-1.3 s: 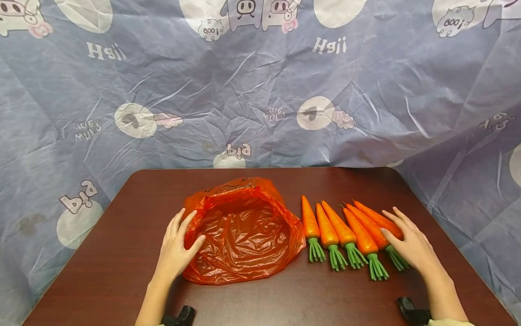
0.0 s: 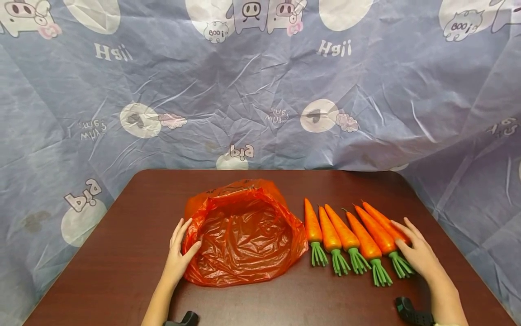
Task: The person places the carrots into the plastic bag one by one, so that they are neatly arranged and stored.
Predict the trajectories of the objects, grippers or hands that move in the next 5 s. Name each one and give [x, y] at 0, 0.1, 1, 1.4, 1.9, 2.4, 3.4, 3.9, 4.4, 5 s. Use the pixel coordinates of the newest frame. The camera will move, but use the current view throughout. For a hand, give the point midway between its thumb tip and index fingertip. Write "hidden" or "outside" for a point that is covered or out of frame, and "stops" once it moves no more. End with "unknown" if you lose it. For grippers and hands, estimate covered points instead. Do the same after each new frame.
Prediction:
orange carrot with green top: [388, 227] [389, 227] [395, 230] [397, 229] [397, 225] [397, 220] [365, 218] [346, 223] [329, 234] [296, 248]
right hand: [401, 229] [401, 229] [402, 236] [404, 235] [405, 230] [406, 223] [374, 222] [357, 228] [341, 239] [307, 256]

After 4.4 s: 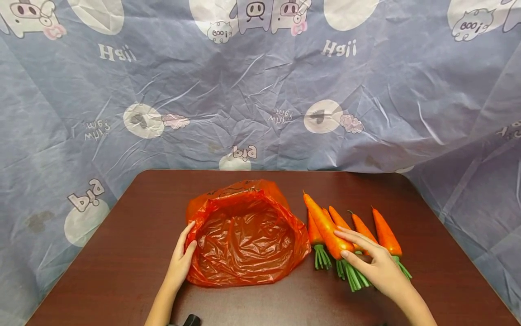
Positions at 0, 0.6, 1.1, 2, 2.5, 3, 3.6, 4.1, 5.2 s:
orange carrot with green top: [332, 237] [298, 251] [271, 248] [240, 242] [229, 240] [217, 238] [207, 244] stops
right hand: [345, 243] [309, 260] [281, 254] [245, 246] [233, 243] [218, 239] [206, 244] stops

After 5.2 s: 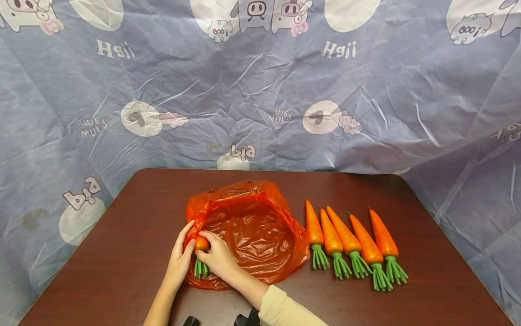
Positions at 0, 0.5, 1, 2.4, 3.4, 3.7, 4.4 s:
right hand: [202, 243] [203, 243] [205, 245] [237, 234] [293, 228] [311, 226] [355, 224]

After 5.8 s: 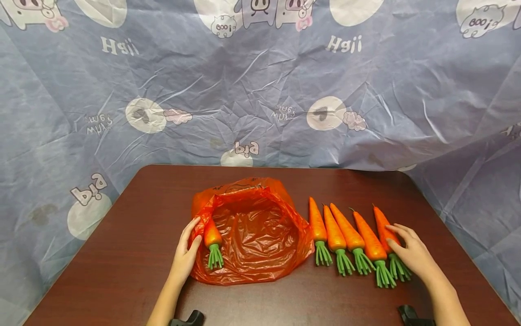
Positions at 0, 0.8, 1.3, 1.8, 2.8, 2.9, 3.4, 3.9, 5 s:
orange carrot with green top: [388, 235] [389, 235] [388, 235] [385, 234] [374, 220] [368, 221] [343, 224] [325, 231] [276, 242]
right hand: [392, 233] [392, 240] [392, 244] [392, 243] [382, 230] [376, 231] [352, 235] [334, 240] [283, 250]

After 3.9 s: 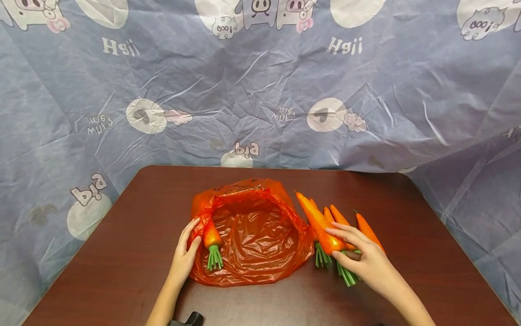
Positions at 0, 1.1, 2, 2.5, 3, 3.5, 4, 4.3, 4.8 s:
orange carrot with green top: [325, 233] [275, 244] [245, 237] [231, 228] [224, 228] [218, 232] stops
right hand: [334, 242] [282, 252] [251, 242] [235, 230] [228, 230] [220, 235] stops

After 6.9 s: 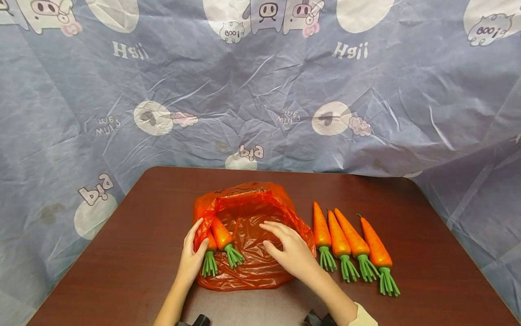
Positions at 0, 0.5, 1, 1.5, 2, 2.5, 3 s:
right hand: [266, 234] [299, 235] [343, 236] [379, 238] [382, 243] [377, 246] [378, 255]

